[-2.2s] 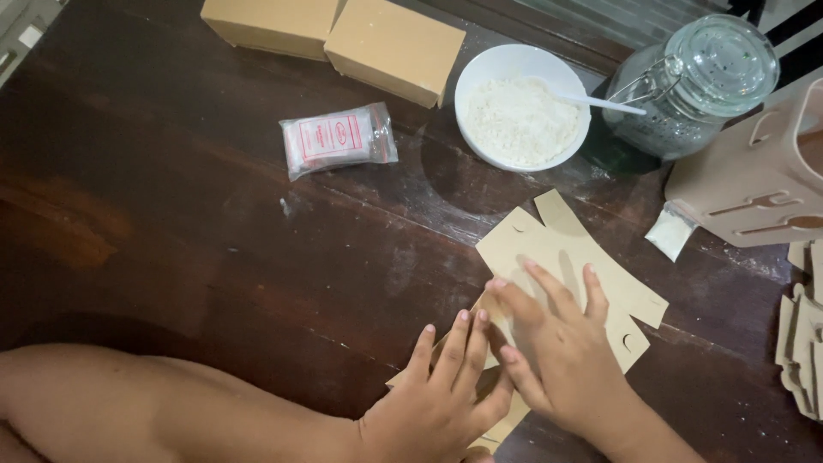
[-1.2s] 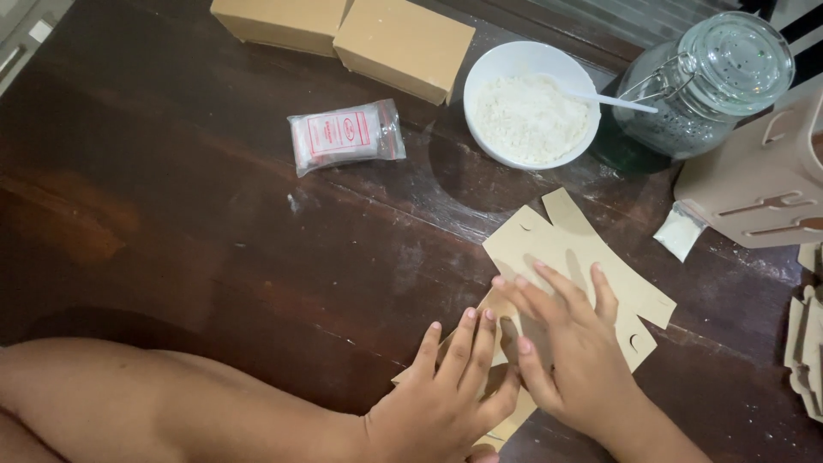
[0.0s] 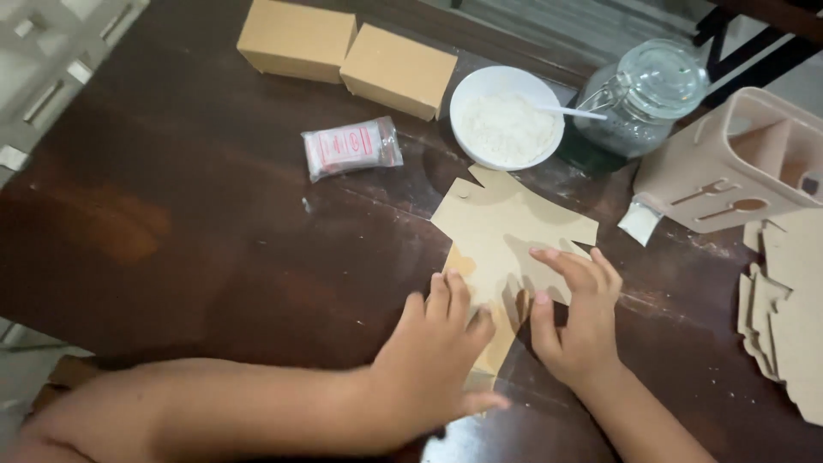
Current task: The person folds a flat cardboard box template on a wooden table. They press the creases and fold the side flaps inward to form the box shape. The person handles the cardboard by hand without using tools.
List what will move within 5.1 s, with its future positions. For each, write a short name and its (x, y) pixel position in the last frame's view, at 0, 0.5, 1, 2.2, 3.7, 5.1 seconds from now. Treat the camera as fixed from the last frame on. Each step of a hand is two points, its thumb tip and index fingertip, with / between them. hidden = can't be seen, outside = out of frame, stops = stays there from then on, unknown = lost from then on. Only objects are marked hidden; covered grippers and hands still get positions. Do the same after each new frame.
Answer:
flat cardboard box template: (499, 277) (489, 292) (489, 290) (489, 292) (485, 275) (501, 265)
left hand: (507, 409)/(480, 311) (440, 255)/(455, 261) (442, 275)/(442, 270) (446, 282)/(438, 291) (455, 298)/(462, 302) (470, 301)/(472, 289)
right hand: (545, 292)/(543, 255) (534, 332)/(526, 323) (496, 369)/(504, 311) (513, 361)/(509, 312) (547, 331)/(536, 290) (554, 313)/(539, 302)

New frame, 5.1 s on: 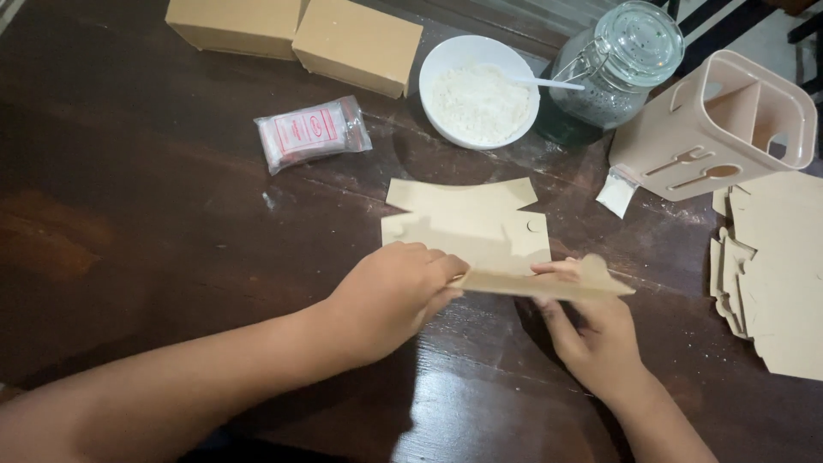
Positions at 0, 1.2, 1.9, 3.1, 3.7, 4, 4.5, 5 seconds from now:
flat cardboard box template: (486, 251) (458, 267) (437, 280) (415, 296) (417, 284) stops
left hand: (456, 291)/(458, 278) (451, 328)/(487, 278) (418, 212)/(436, 191) (452, 289)/(485, 244) (472, 266)/(472, 230) (469, 257)/(477, 226) (475, 264)/(472, 218) (476, 264)/(469, 221)
right hand: (542, 297)/(526, 286) (524, 266)/(524, 245) (489, 314)/(486, 279) (480, 317)/(471, 302) (450, 321)/(455, 322) (461, 344)/(461, 329) (458, 335)/(457, 320) (468, 316)/(463, 304)

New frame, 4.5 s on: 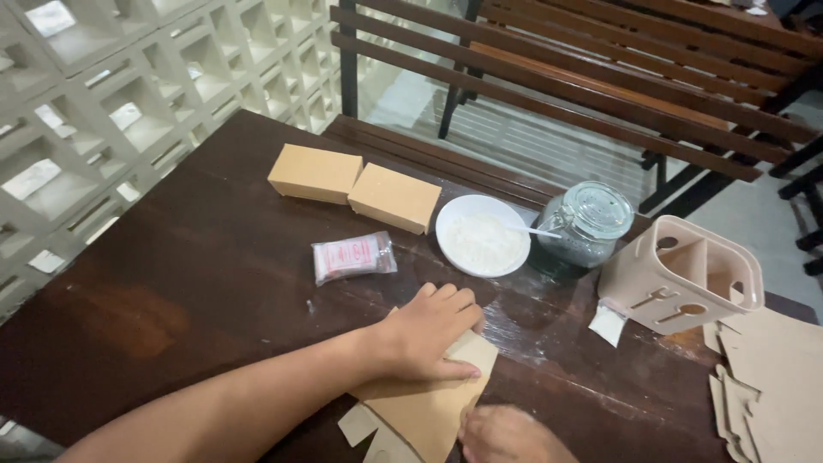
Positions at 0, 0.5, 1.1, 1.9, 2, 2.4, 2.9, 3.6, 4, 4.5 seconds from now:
right hand: (463, 455)/(463, 438) (472, 433)/(468, 420) (474, 426)/(467, 412) (479, 421)/(474, 403) (476, 438)/(468, 418) (461, 452)/(454, 440) outside/(450, 456) outside (467, 444)/(461, 424) (471, 433)/(465, 414)

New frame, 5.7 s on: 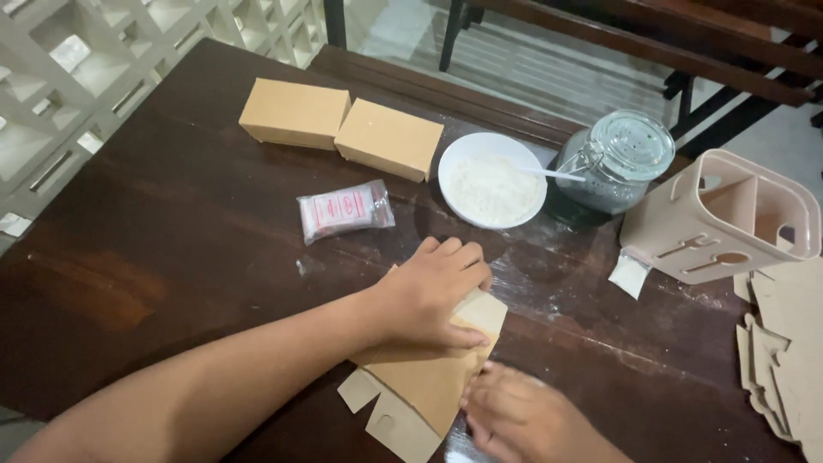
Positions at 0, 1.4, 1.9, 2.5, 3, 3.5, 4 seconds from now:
right hand: (465, 424)/(462, 407) (460, 443)/(453, 417) (469, 440)/(459, 418) (490, 390)/(481, 368) (487, 383)/(480, 364) outside/(436, 436) (481, 393)/(473, 374)

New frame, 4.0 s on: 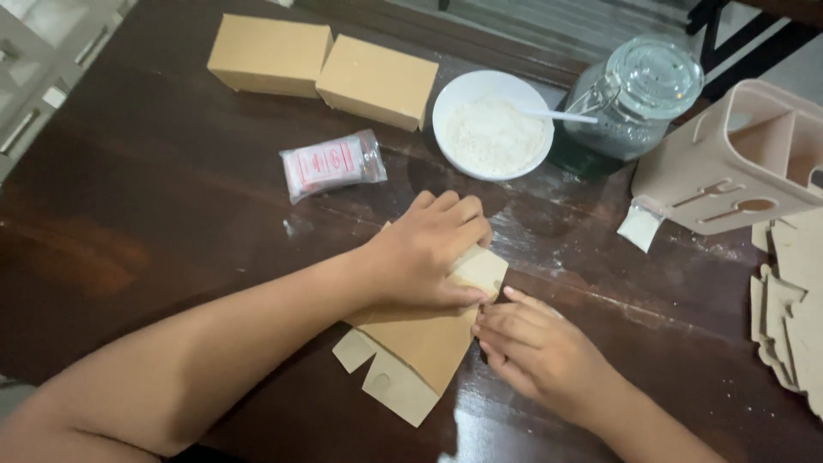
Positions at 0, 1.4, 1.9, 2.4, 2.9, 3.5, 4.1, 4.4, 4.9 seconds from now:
left hand: (480, 297)/(476, 249) (473, 285)/(473, 248) (467, 289)/(473, 250) (465, 290)/(473, 251) (473, 287)/(476, 250) (463, 290)/(474, 251) stops
right hand: (479, 353)/(471, 333) (469, 381)/(463, 355) (486, 340)/(479, 321) (471, 372)/(465, 350) (501, 334)/(484, 328) (453, 424)/(434, 389) (476, 378)/(462, 350) (480, 358)/(471, 337) (450, 420)/(439, 391)

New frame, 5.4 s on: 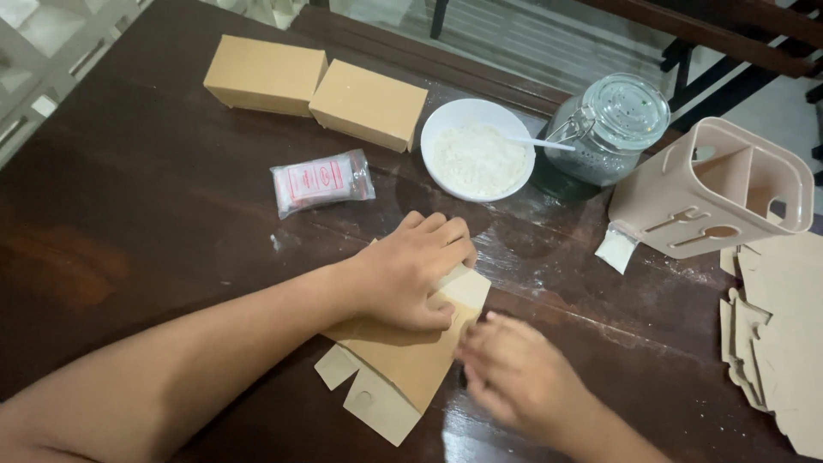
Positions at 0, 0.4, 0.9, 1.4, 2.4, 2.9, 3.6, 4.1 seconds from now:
right hand: (463, 380)/(454, 361) (459, 381)/(451, 361) (440, 423)/(433, 399) (464, 382)/(454, 358) (437, 424)/(427, 400) (470, 370)/(459, 349) (471, 367)/(453, 352) (440, 408)/(434, 393)

